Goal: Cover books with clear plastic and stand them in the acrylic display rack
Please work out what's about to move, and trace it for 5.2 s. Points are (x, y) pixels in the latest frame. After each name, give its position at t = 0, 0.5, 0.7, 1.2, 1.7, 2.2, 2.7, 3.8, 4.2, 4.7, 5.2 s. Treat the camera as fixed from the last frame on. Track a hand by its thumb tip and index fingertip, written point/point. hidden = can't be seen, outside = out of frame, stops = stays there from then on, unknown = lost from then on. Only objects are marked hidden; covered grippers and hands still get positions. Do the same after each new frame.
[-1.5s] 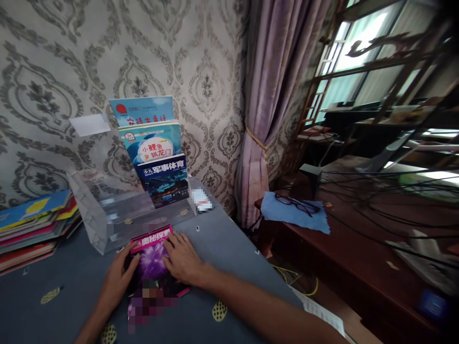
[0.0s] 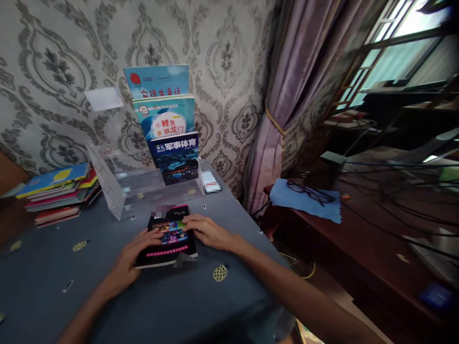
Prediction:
magenta and purple book with black back cover: (169, 237) (173, 241) (174, 240) (173, 240) (173, 239) (172, 241) (172, 239) (173, 240) (174, 240) (173, 246) (190, 301)
left hand: (154, 257)/(162, 244) (148, 269)/(169, 254) (144, 271)/(170, 254) (144, 271)/(169, 255) (139, 269)/(169, 250) (158, 232)/(165, 224) (178, 228)/(190, 222) (161, 281)/(181, 274) (140, 279)/(161, 267) (140, 257)/(163, 243) (145, 330)/(173, 311)
right hand: (191, 229)/(180, 231) (186, 236)/(174, 238) (160, 239)/(150, 233) (171, 224)/(167, 217) (186, 217)/(181, 211) (189, 214)/(179, 206) (191, 213)/(180, 203) (184, 220)/(179, 208) (184, 230)/(176, 222) (189, 293)/(182, 256) outside/(200, 333)

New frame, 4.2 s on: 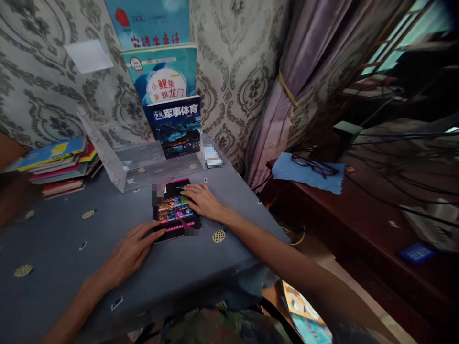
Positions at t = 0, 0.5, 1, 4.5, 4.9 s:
magenta and purple book with black back cover: (176, 209) (176, 214) (193, 257) (177, 201) (177, 190)
left hand: (148, 241)/(165, 231) (146, 224)/(166, 212) (155, 278)/(178, 264) (157, 190)/(159, 185) (159, 189)/(159, 187)
right hand: (186, 201)/(178, 194) (192, 251)/(185, 223) (223, 287)/(202, 280) unknown

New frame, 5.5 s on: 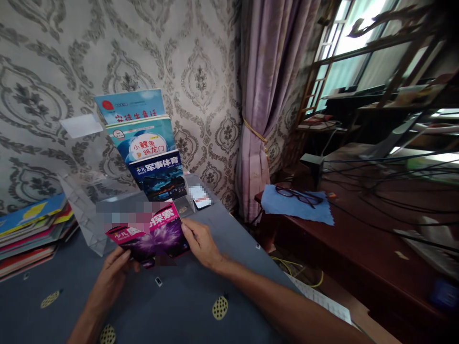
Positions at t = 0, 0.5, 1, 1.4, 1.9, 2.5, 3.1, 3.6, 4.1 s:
magenta and purple book with black back cover: (151, 238) (152, 233) (159, 220) (150, 177) (154, 170) (157, 175) (160, 181) stops
left hand: (133, 252)/(133, 251) (133, 249)/(139, 248) (136, 224)/(144, 217) (126, 187)/(131, 181) (134, 178)/(136, 171) (140, 181)/(143, 179) (143, 188)/(145, 186) (147, 190)/(142, 183) (144, 190)/(142, 187)
right hand: (182, 224)/(170, 228) (187, 224)/(174, 220) (192, 214)/(181, 197) (184, 174)/(172, 172) (177, 167)/(171, 165) (176, 171)/(172, 172) (178, 174)/(175, 177) (180, 177)/(179, 174) (180, 176)/(174, 174)

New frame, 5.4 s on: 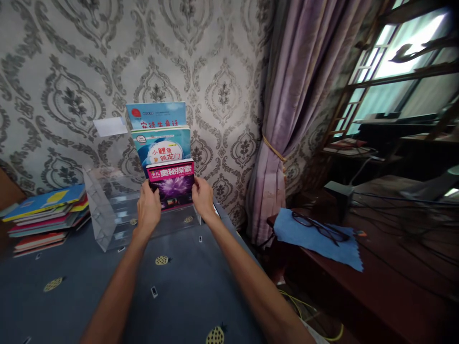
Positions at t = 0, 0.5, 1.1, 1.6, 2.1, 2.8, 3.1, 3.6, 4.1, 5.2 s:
left hand: (156, 190)/(153, 181) (156, 192)/(155, 190) (156, 192)/(155, 191) (155, 192)/(154, 192) (154, 192)/(155, 194) (155, 194)/(154, 193) (155, 194)/(154, 193) (156, 194)/(153, 191) (157, 194)/(148, 182) (157, 195)/(148, 182)

